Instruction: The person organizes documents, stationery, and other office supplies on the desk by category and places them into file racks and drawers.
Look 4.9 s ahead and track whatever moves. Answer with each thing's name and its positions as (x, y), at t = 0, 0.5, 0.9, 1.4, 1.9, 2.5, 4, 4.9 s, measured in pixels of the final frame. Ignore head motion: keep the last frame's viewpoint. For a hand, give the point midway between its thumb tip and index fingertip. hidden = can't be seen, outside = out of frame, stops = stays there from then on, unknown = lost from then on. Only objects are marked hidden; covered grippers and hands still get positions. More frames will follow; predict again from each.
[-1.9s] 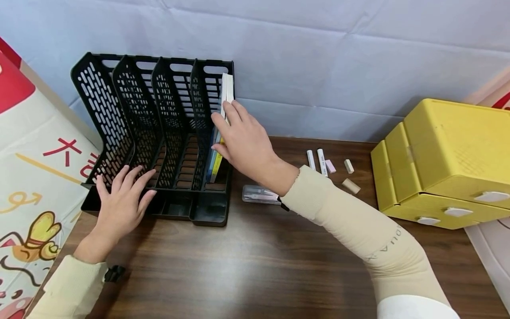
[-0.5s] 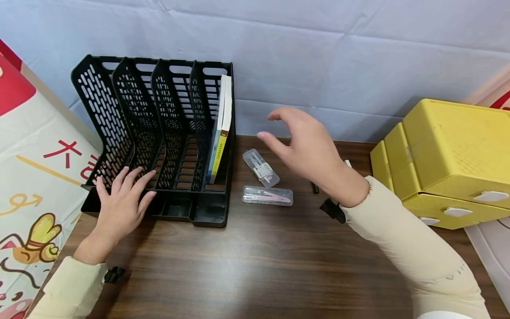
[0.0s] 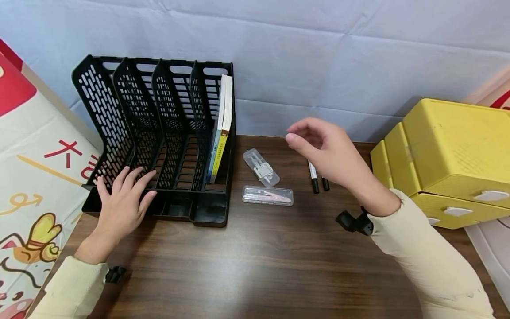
yellow plastic drawer: (474, 193) (474, 193) (474, 193) (474, 193) (474, 193) (474, 193) (465, 189) (465, 198)
right hand: (294, 137) (325, 152) (357, 164) (406, 172) (458, 184) (477, 195) (484, 201) (497, 230)

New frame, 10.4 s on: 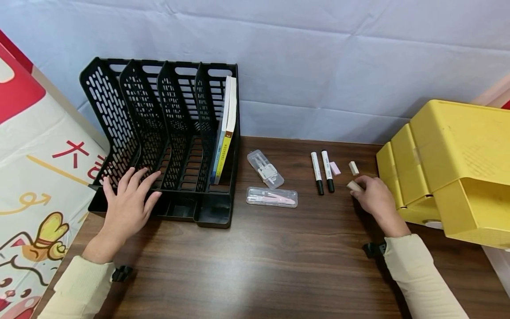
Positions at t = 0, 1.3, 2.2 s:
beige eraser: (355, 188) (353, 202) (427, 207)
right hand: (359, 187) (355, 202) (425, 204)

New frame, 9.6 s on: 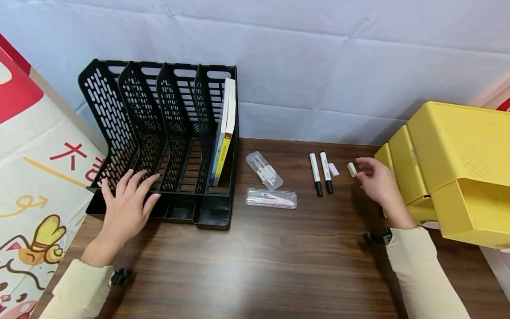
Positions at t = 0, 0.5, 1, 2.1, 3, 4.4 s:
small white eraser: (351, 169) (352, 169) (351, 169) (349, 169) (343, 168) (390, 203)
right hand: (363, 166) (361, 166) (358, 167) (355, 169) (347, 170) (394, 205)

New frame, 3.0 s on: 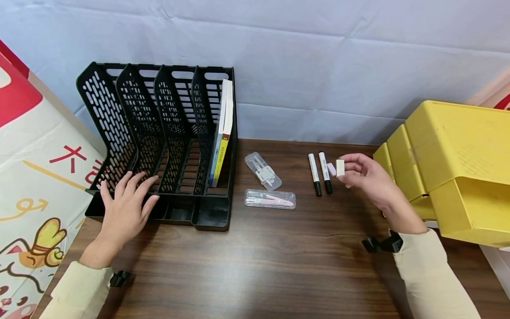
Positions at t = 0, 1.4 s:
small white eraser: (340, 167) (385, 202)
right hand: (345, 169) (392, 204)

